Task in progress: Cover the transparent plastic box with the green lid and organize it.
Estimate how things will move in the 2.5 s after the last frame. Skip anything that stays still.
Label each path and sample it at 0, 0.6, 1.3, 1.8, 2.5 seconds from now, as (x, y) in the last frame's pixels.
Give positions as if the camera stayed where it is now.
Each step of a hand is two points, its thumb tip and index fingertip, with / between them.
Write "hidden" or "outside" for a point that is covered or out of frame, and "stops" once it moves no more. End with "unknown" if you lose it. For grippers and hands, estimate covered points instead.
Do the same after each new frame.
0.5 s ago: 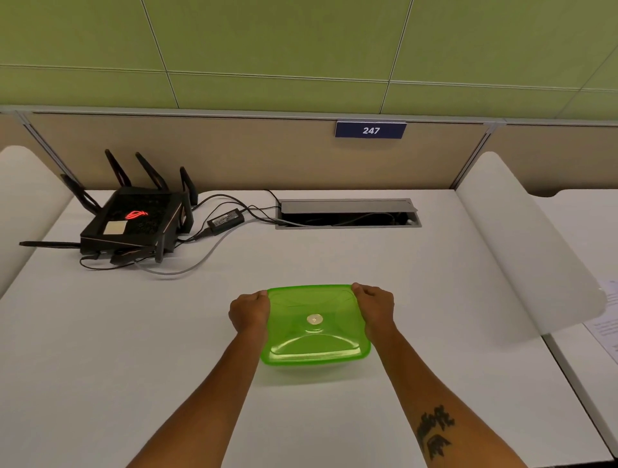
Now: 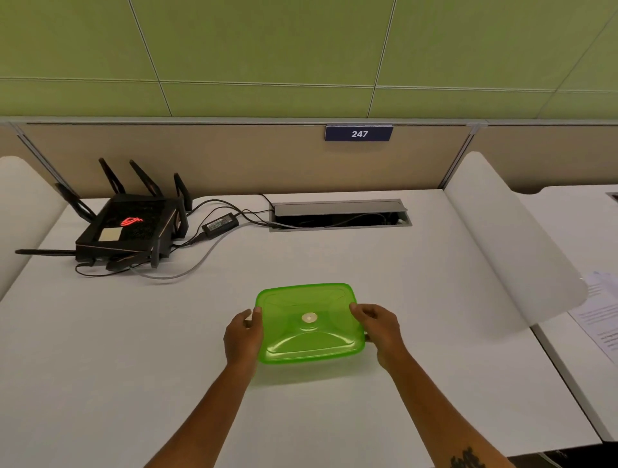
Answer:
green plastic lid: (309, 322) (309, 322) (308, 319) (308, 317) (308, 286)
transparent plastic box: (310, 345) (310, 345) (310, 345) (310, 342) (309, 309)
left hand: (257, 308)/(253, 313) (265, 352)/(260, 350) (265, 347)/(259, 346) (265, 344)/(258, 343) (266, 307)/(264, 286)
right hand: (352, 307)/(353, 311) (355, 346)/(359, 350) (353, 340)/(359, 342) (352, 338)/(359, 340) (354, 304)/(356, 296)

